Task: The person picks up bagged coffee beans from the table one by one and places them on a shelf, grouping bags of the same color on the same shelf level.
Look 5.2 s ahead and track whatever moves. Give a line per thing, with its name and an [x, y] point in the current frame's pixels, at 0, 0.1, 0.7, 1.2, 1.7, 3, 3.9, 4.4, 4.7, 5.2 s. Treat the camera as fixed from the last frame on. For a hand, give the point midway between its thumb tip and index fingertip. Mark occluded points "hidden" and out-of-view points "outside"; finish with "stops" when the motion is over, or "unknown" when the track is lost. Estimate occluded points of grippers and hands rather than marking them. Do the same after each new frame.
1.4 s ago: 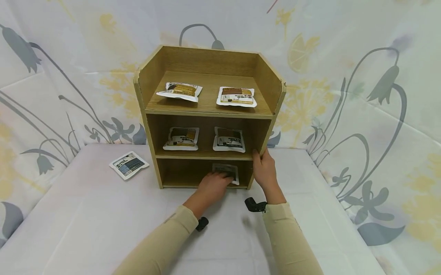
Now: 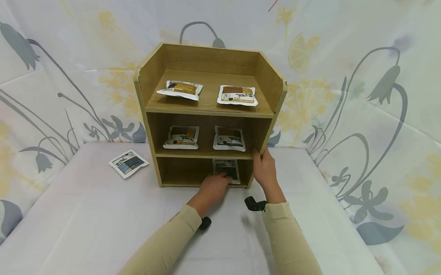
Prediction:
left hand: [230, 183] [230, 182] [222, 184] [212, 187] [197, 190] [155, 183] [144, 168] [143, 164] stops

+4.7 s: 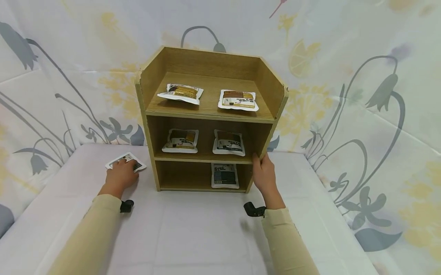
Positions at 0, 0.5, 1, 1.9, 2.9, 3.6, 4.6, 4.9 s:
white coffee bag with dark blue label: [126, 163] [125, 163] [124, 165] [124, 168] [121, 179] [134, 189] [166, 190] [177, 184]
left hand: [140, 168] [138, 167] [135, 169] [128, 170] [122, 176] [135, 182] [168, 184] [176, 179]

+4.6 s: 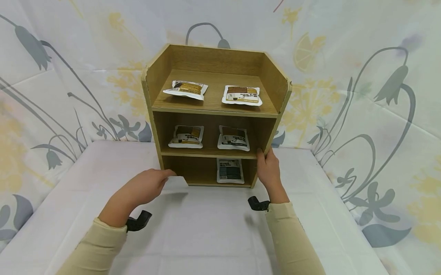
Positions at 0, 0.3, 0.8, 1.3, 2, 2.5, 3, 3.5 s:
white coffee bag with dark blue label: [172, 183] [182, 178] [191, 172] [192, 170] [193, 171] [192, 168] stops
left hand: [174, 179] [182, 174] [191, 170] [193, 170] [194, 175] stops

